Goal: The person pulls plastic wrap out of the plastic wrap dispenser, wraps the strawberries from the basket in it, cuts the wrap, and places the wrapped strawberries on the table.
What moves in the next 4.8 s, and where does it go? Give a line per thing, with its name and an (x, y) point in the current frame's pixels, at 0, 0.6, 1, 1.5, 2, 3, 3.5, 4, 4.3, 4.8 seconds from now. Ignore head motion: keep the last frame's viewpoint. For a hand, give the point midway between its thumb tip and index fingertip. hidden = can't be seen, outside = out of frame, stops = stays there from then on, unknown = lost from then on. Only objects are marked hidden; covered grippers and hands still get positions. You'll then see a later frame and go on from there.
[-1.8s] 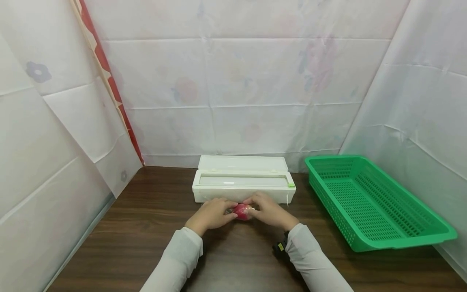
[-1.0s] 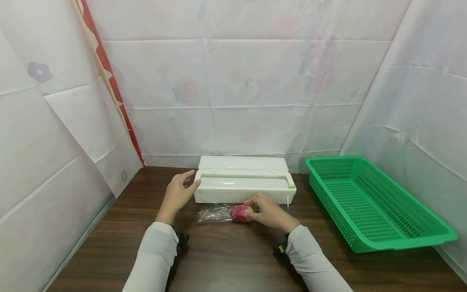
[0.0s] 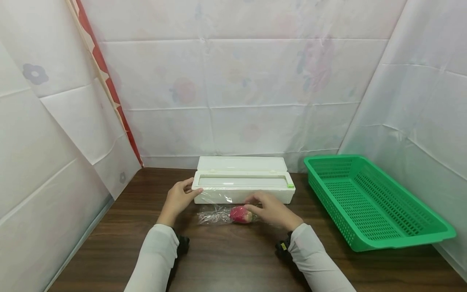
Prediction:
green slide cutter: (290, 186) (290, 186) (290, 186) (290, 186) (289, 186) (286, 186) (280, 185) stops
right hand: (240, 205) (277, 178) (281, 182) (282, 188) (282, 189) (280, 188) (277, 189) (277, 186) (276, 182) (272, 188)

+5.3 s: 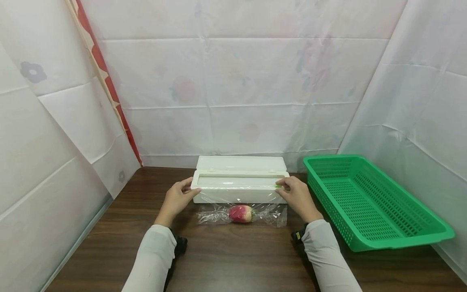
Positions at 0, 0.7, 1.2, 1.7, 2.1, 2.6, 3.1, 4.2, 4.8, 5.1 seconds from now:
green slide cutter: (278, 186) (275, 185) (271, 185) (271, 185) (271, 186) (271, 186) (269, 185) (263, 185) (260, 185) (259, 185)
right hand: (271, 189) (269, 188) (267, 189) (266, 189) (264, 184) (262, 187) (262, 188) (258, 188) stops

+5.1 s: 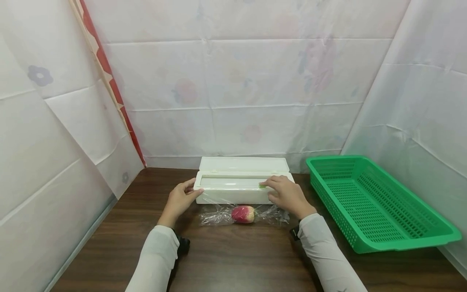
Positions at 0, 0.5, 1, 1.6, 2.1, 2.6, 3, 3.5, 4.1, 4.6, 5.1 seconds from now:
green slide cutter: (262, 186) (262, 186) (262, 186) (261, 185) (258, 186) (255, 186) (253, 186) stops
right hand: (259, 190) (257, 184) (254, 188) (254, 188) (252, 189) (251, 188) (249, 188) (249, 188) (248, 184) (243, 188) (243, 189)

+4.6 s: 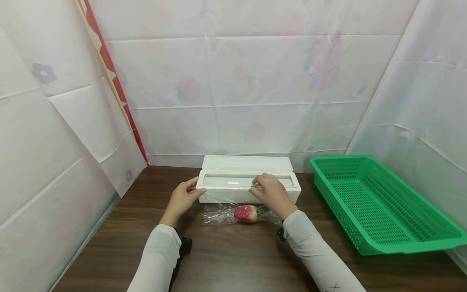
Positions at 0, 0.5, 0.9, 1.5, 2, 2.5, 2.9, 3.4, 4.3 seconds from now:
green slide cutter: (254, 186) (254, 186) (253, 185) (251, 185) (249, 186) (246, 185) (242, 185) stops
right hand: (245, 188) (246, 189) (245, 189) (243, 188) (243, 188) (241, 188) (240, 187) (239, 188) (233, 188)

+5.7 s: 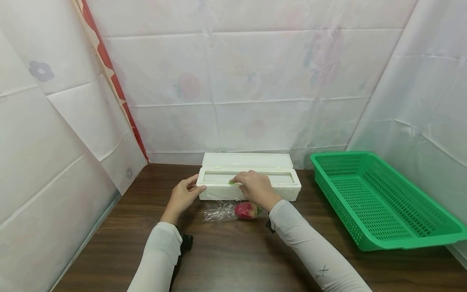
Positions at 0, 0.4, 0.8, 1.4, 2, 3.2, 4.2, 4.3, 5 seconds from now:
green slide cutter: (232, 182) (231, 183) (230, 182) (230, 182) (227, 182) (221, 183) (221, 182) (221, 182) (216, 182)
right hand: (229, 184) (228, 184) (228, 182) (224, 184) (222, 185) (219, 185) (213, 185) stops

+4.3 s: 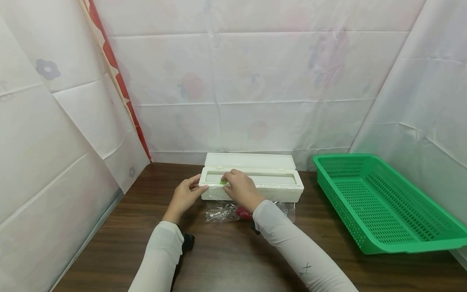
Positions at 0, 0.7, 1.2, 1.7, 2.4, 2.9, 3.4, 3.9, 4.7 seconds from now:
green slide cutter: (223, 182) (218, 182) (214, 182) (213, 182) (212, 182) (212, 183) (210, 182) (208, 182) (204, 182)
right hand: (216, 185) (214, 184) (213, 184) (211, 184) (207, 184) (207, 184) (207, 184) stops

